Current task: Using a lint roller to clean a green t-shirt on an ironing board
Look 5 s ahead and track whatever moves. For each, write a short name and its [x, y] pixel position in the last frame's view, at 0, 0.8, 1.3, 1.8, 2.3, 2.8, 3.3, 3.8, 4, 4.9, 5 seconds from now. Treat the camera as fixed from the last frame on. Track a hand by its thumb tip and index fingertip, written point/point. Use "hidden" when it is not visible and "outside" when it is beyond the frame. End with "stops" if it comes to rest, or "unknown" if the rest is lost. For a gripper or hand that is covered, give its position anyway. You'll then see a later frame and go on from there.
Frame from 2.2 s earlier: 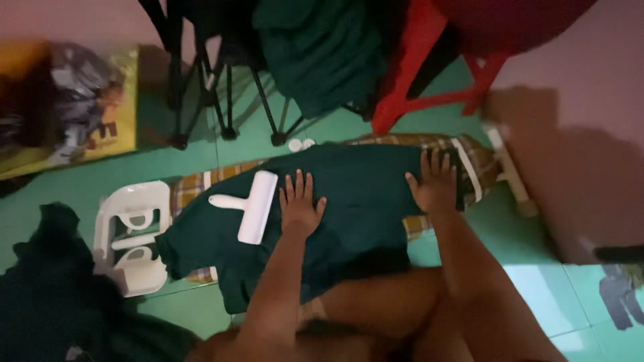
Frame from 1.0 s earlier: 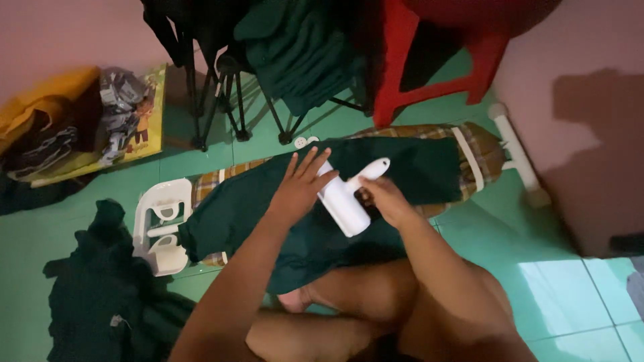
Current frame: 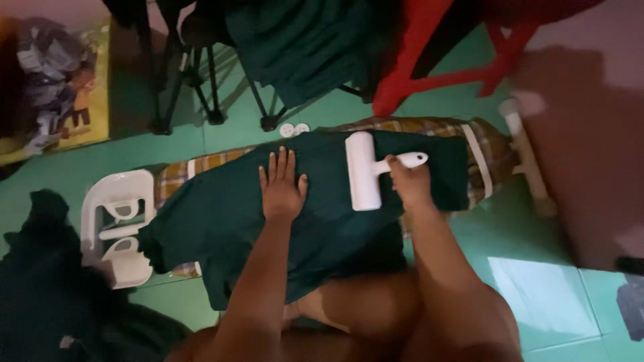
white lint roller: [371, 170] [387, 166] [374, 171] [375, 169] [382, 168] [382, 166] [377, 171] [419, 166] [362, 173] [351, 178] [351, 178]
dark green t-shirt: [312, 206] [311, 209] [300, 210] [288, 216] [300, 208] [301, 203] [289, 207] stops
left hand: [303, 175]/[291, 151] [179, 205]/[163, 200] [137, 196]/[128, 202] [299, 162]/[304, 149] [314, 144]/[308, 139] [293, 141]/[286, 131] [301, 202]/[278, 177] [284, 211]/[264, 190] stops
right hand: [391, 159]/[392, 164] [412, 152]/[413, 160] [400, 156]/[401, 158] [400, 154]/[401, 161] [405, 152]/[404, 156] [405, 151]/[406, 156] [401, 156]/[402, 161] [449, 154]/[462, 156] [385, 162]/[385, 167] [353, 134]/[353, 133] [352, 126]/[351, 126]

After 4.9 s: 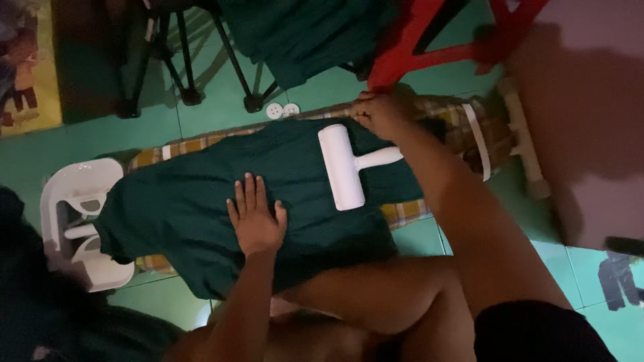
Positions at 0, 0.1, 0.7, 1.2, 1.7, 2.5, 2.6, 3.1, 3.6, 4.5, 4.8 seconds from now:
white lint roller: [350, 165] [350, 165] [350, 165] [354, 168] [439, 157] [455, 162] [447, 161] [379, 166] [436, 137] [368, 165] [472, 149]
right hand: [353, 117]/[352, 116] [351, 108]/[349, 108] [366, 129]/[377, 114] [379, 165]/[385, 156] [479, 142]/[484, 144] [481, 142]/[478, 149] [474, 142]/[471, 146] [412, 153]/[408, 153] [474, 133]/[476, 142] [400, 151]/[397, 158] [502, 136]/[497, 142]

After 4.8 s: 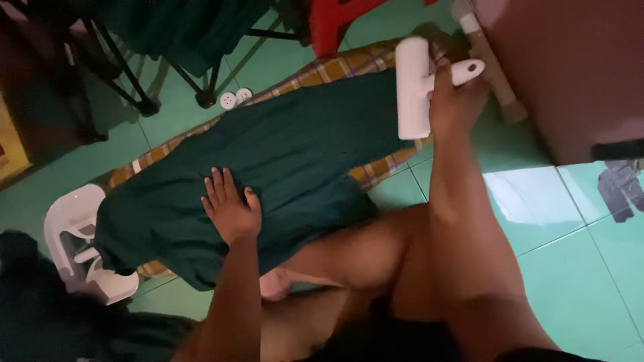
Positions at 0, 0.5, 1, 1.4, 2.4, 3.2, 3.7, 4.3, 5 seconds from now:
white lint roller: [423, 85] [395, 107] [312, 148] [323, 128] [407, 107] [394, 115] [328, 124] [353, 109] [262, 133]
left hand: [246, 190]/[224, 169] [248, 193]/[224, 173] [243, 191]/[220, 172] [245, 191]/[222, 172] [243, 191]/[220, 171] [243, 193]/[221, 172] [243, 192]/[221, 172] [237, 167]/[233, 145] [231, 146]/[212, 121]
right hand: [445, 64]/[446, 71] [419, 77]/[421, 86] [333, 130]/[331, 129] [352, 112]/[355, 112] [427, 88]/[444, 85] [418, 93]/[426, 97] [347, 107]/[349, 108] [370, 86]/[370, 87] [282, 118]/[282, 118]

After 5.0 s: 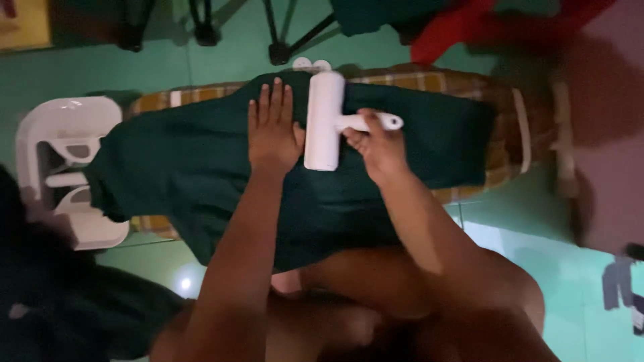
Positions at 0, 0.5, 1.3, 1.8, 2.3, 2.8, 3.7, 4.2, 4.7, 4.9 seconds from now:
white lint roller: [334, 122] [465, 134] [458, 144] [378, 148] [460, 158] [487, 137] [447, 147] [385, 151] [436, 141] [362, 165]
left hand: [296, 123]/[288, 88] [298, 124]/[290, 88] [299, 163]/[278, 132] [302, 191]/[295, 162] [305, 191]/[295, 159] stops
right hand: [365, 115]/[361, 113] [514, 125]/[538, 132] [464, 150]/[477, 145] [408, 137]/[406, 136] [493, 154]/[488, 160] [526, 129]/[520, 135] [486, 130]/[476, 139] [420, 138]/[413, 137] [479, 133]/[480, 132] [390, 154]/[385, 152]

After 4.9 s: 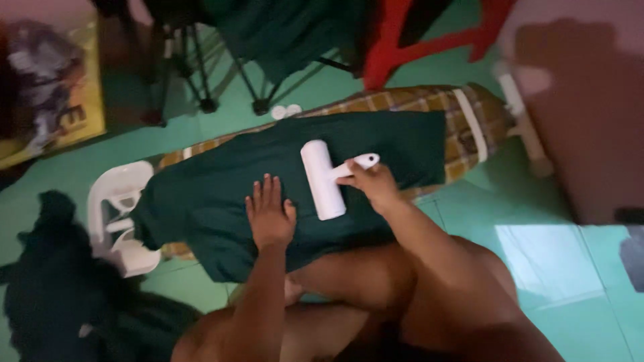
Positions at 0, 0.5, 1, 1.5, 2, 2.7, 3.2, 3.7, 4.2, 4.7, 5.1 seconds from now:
white lint roller: [330, 177] [440, 143] [450, 142] [358, 162] [422, 139] [422, 138] [398, 149] [389, 149] [388, 140] [357, 161] [417, 140]
right hand: [350, 163]/[349, 163] [474, 119]/[485, 112] [477, 125]/[483, 127] [376, 143]/[378, 146] [436, 120]/[443, 127] [438, 120]/[442, 124] [415, 131]/[418, 138] [412, 130]/[413, 132] [411, 128]/[414, 130] [375, 145]/[373, 142] [443, 124]/[446, 123]

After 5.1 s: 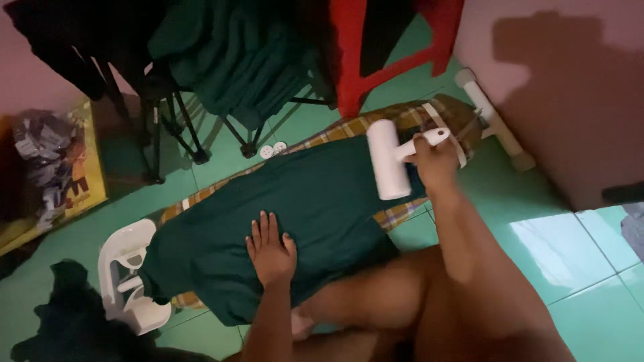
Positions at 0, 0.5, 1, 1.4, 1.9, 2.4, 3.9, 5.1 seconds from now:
white lint roller: [396, 157] [419, 149] [367, 171] [400, 149] [395, 157] [351, 184] [365, 183] [388, 173]
right hand: [417, 139]/[421, 136] [435, 134]/[436, 137] [383, 152]/[382, 153] [419, 133]/[416, 136] [408, 142]/[409, 142] [365, 168]/[370, 162] [393, 169]/[393, 171] [394, 172]/[405, 157]

